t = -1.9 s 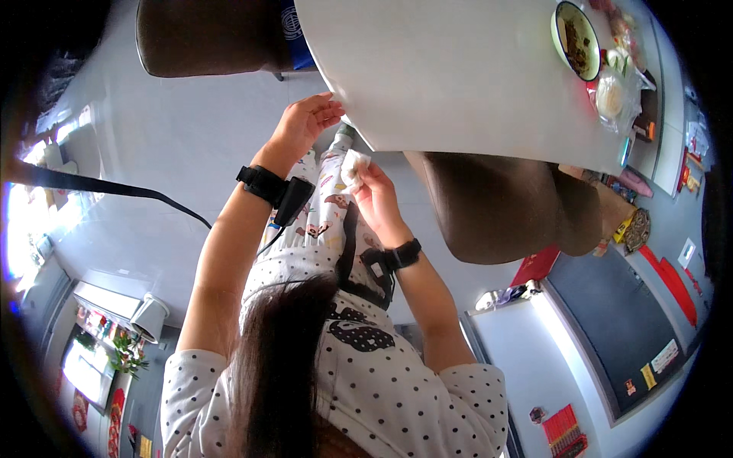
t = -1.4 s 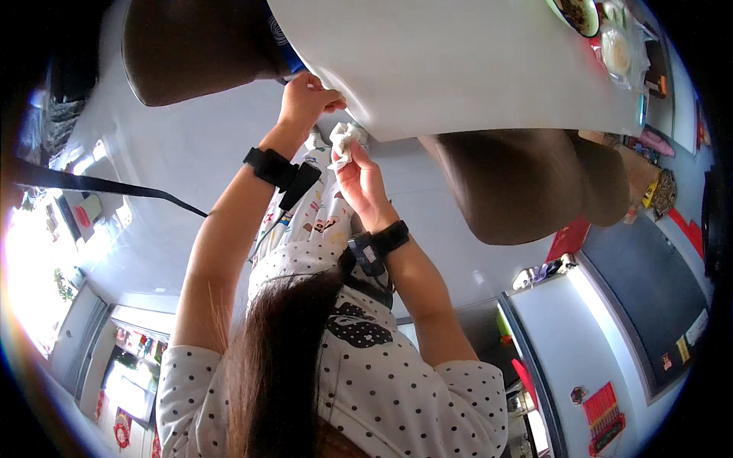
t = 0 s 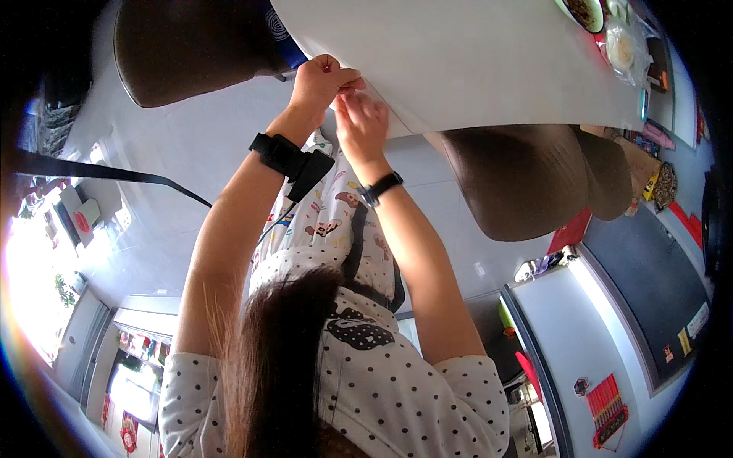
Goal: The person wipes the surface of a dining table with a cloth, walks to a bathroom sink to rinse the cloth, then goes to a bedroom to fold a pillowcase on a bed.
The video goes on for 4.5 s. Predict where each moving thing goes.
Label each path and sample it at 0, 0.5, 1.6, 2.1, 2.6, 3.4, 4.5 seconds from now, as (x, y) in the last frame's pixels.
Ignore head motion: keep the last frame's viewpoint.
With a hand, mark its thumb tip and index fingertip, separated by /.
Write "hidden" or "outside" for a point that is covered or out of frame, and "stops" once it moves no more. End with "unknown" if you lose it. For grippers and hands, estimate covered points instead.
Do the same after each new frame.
crumpled white tissue: (345, 96) (384, 164) (419, 130) (366, 126) (347, 76) (467, 1) outside
left hand: (354, 65)/(336, 72) (329, 84)/(312, 94) (321, 95)/(309, 107) (319, 110)/(308, 121) (313, 114)/(288, 105) (315, 47)/(285, 70) (315, 68)/(278, 73)
right hand: (337, 108)/(336, 95) (384, 159)/(386, 151) (426, 122)/(434, 116) (375, 129)/(366, 117) (382, 69)/(384, 64) (466, 6)/(464, 4) outside

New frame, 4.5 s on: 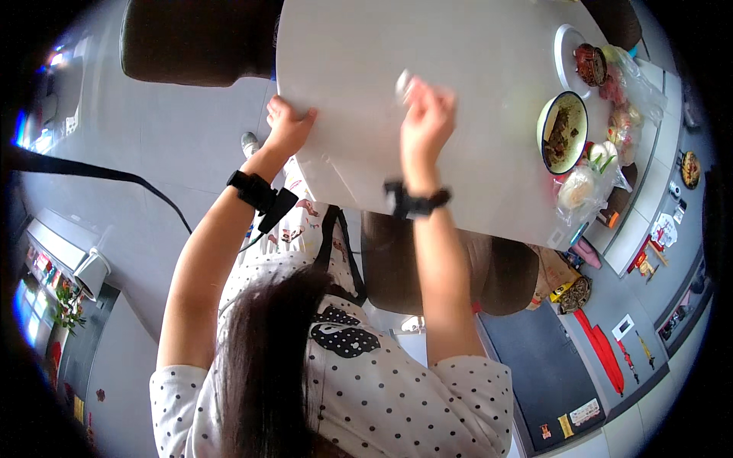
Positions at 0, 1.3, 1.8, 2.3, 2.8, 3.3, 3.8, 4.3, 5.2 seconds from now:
crumpled white tissue: (405, 86) (321, 187) (140, 237) (29, 208) hidden hidden hidden hidden hidden
left hand: (314, 110)/(282, 95) (216, 175)/(225, 168) (120, 247)/(123, 238) (40, 232)/(41, 227) (28, 198)/(28, 194) unknown
right hand: (415, 93)/(415, 82) (315, 185)/(316, 181) (137, 240)/(131, 226) (25, 200)/(27, 201) unknown

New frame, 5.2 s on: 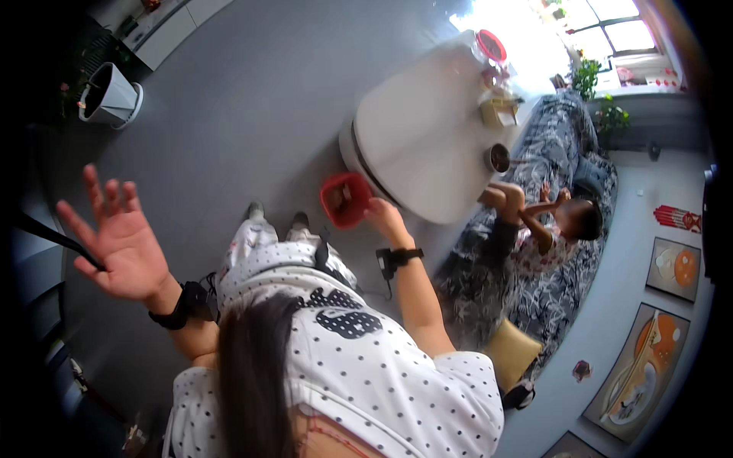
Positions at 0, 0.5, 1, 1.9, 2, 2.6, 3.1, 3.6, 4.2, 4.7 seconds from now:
right hand: (363, 207)/(368, 196) (469, 299)/(463, 302) (469, 136)/(473, 125) (113, 178)/(110, 169) (92, 164)/(88, 160) (25, 186)/(24, 184) unknown

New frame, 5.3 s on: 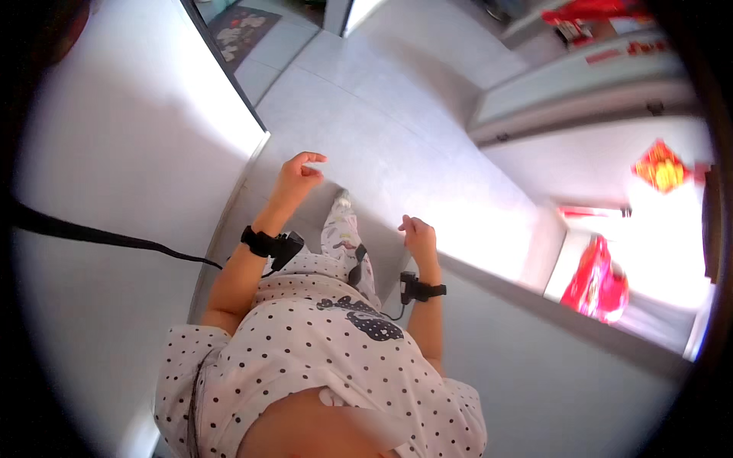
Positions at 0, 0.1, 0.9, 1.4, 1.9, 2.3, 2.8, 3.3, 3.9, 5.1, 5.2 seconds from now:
pink comb: hidden hidden hidden outside outside (485, 50) outside outside outside (467, 23) (467, 23)
left hand: (325, 171)/(329, 161) (339, 155)/(344, 143) (422, 34)/(419, 31) outside outside outside outside outside outside outside outside
right hand: (410, 214)/(409, 216) (427, 192)/(425, 191) (464, 56)/(459, 56) outside outside (484, 67)/(490, 69) (453, 9)/(453, 10) (425, 3)/(431, 2) outside (411, 108)/(411, 110) (400, 132)/(399, 133)

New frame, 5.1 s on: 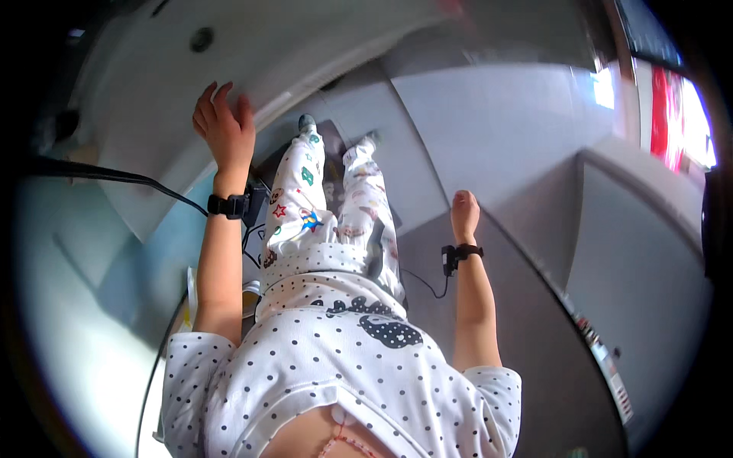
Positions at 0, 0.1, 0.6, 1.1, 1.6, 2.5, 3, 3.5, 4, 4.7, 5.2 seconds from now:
left hand: (244, 95)/(232, 80) (250, 91)/(241, 76) (267, 126)/(258, 110) (271, 134)/(261, 118) (272, 163)/(262, 149) (251, 168)/(240, 156) (246, 170)/(234, 158) (286, 193)/(286, 181) (248, 214)/(242, 204) (178, 205)/(175, 197) (131, 151)/(132, 143)
right hand: (459, 192)/(459, 192) (461, 214)/(460, 213) (439, 231)/(437, 231) (415, 214)/(413, 215) (420, 216)/(418, 217) (398, 221)/(398, 223) (383, 197)/(382, 192) (388, 206)/(388, 201) (333, 161)/(333, 155) (211, 144)/(209, 132) (168, 100)/(171, 90)

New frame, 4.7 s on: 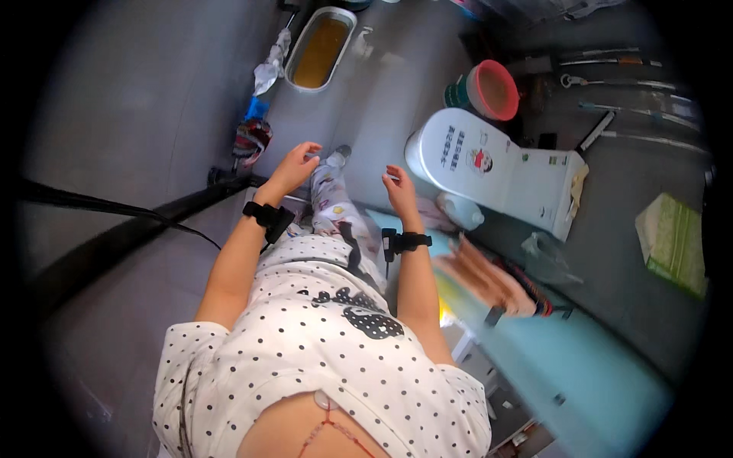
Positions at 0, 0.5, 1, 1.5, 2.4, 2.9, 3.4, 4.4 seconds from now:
long-handled broom and dustpan set: (483, 48) (483, 48) (483, 48) (452, 151) (449, 140) (353, 65) (217, 76) (143, 138)
left hand: (317, 155)/(319, 144) (367, 81)/(369, 76) (433, 33)/(432, 32) (427, 52)/(428, 51) (352, 53)/(351, 50) (278, 59)/(277, 57) (214, 31)/(228, 39) (86, 117)/(91, 120)
right hand: (382, 173)/(387, 163) (415, 117)/(419, 112) (473, 86)/(476, 82) (498, 157)/(503, 154) (529, 195)/(535, 202) (437, 38)/(436, 46) (217, 13)/(225, 12) (54, 155)/(64, 147)

